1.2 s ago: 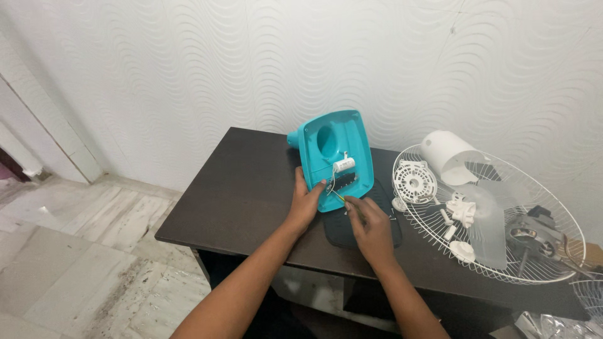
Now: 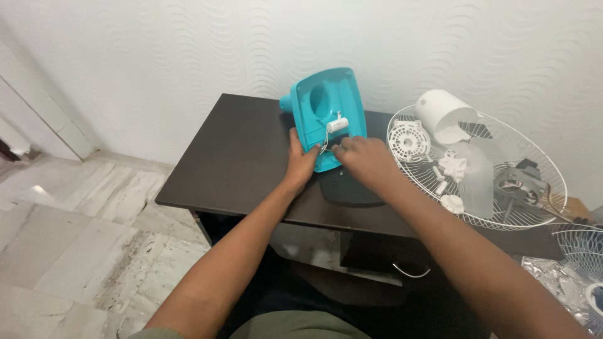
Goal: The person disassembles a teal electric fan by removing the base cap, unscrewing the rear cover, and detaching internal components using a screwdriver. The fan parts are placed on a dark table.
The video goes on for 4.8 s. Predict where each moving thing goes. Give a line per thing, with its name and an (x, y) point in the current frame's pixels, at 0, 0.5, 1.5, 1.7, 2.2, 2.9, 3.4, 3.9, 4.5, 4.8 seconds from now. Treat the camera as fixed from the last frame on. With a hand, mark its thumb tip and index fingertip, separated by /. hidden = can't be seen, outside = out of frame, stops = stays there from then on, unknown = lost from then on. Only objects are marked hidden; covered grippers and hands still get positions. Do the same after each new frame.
right hand: (342, 155)/(335, 148) (332, 158)/(340, 156) (332, 157)/(333, 152) (331, 154)/(345, 160) (333, 155)/(340, 152) (336, 152)/(349, 163) (335, 155)/(336, 147) (330, 153)/(332, 143) (334, 153)/(341, 154) (338, 160)/(338, 154)

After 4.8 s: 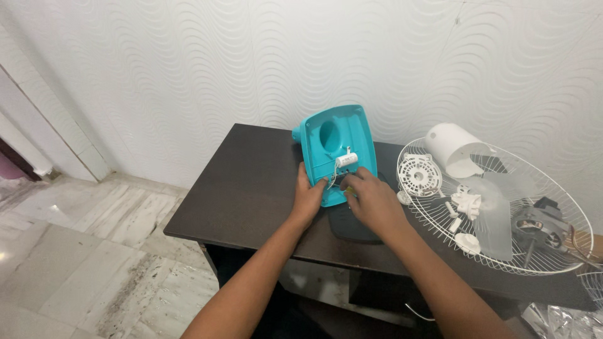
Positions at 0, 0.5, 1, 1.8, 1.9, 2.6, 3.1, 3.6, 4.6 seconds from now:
teal plastic fan base: (338, 153) (338, 153) (338, 153) (339, 155) (338, 155) (332, 157) (334, 156) (332, 154) (320, 155)
green-yellow handled screwdriver: (349, 190) (350, 190) (352, 190) (337, 194) (338, 195) (372, 212) (368, 215) (377, 201) (351, 158)
left hand: (326, 177)/(318, 161) (325, 179)/(317, 162) (325, 176)/(317, 163) (326, 177)/(319, 167) (324, 176)/(317, 166) (299, 166)/(291, 160) (302, 172)/(292, 154) (341, 178)/(343, 157) (327, 170)/(328, 158)
right hand: (347, 198)/(347, 191) (352, 197)/(350, 190) (352, 193)/(353, 189) (333, 194)/(337, 187) (333, 197)/(339, 190) (363, 212)/(363, 204) (358, 219)/(354, 212) (381, 202)/(381, 198) (344, 160)/(349, 152)

